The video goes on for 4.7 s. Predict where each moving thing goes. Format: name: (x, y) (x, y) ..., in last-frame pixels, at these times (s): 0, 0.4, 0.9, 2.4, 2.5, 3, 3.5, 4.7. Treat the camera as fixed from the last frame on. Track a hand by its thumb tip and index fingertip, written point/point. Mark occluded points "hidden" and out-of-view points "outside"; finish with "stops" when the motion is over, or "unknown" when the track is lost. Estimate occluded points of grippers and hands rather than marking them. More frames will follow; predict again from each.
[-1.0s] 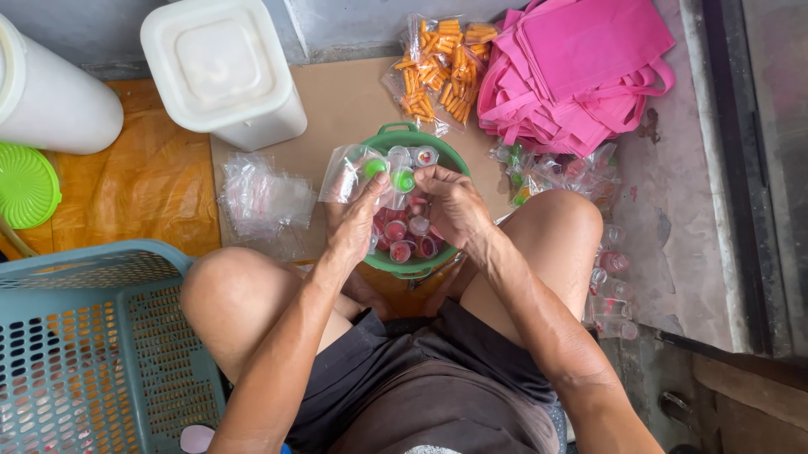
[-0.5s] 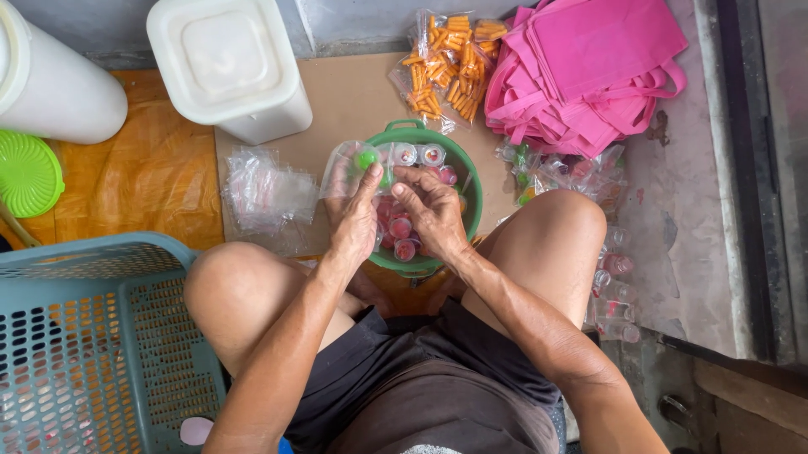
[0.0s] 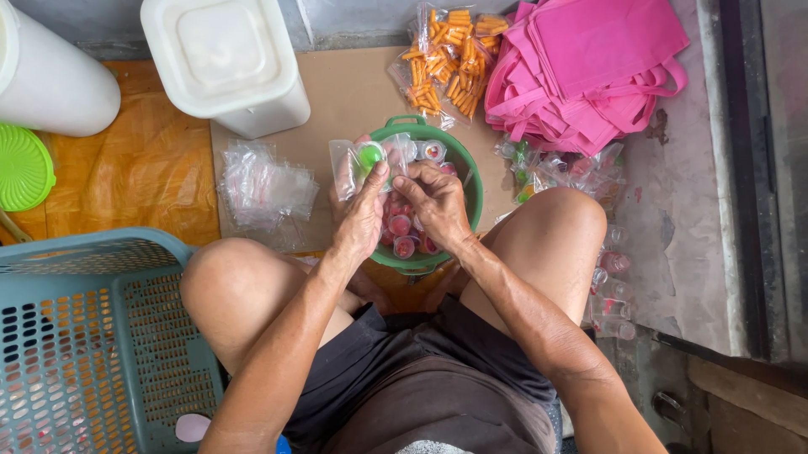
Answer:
small clear plastic bag: (365, 166) (335, 156) (344, 164) (350, 164) (351, 166) (355, 162) (369, 165) (363, 163)
green jelly cup: (375, 172) (341, 169) (329, 169) (344, 172) (345, 172) (356, 172) (366, 175) (359, 173)
red jelly cup: hidden hidden hidden hidden hidden (429, 176) (428, 166) (403, 164)
left hand: (390, 167)/(366, 138) (342, 151)/(340, 141) (361, 147)/(325, 155) (381, 153)/(334, 153) (381, 153)/(328, 160) (393, 162)/(342, 149) (404, 174)/(378, 153) (397, 171)/(371, 144)
right hand: (400, 180)/(398, 182) (392, 226)/(387, 203) (399, 224)/(399, 196) (415, 194)/(417, 182) (418, 193)/(421, 186) (432, 196)/(431, 192) (443, 157)/(445, 152) (407, 182)/(413, 165)

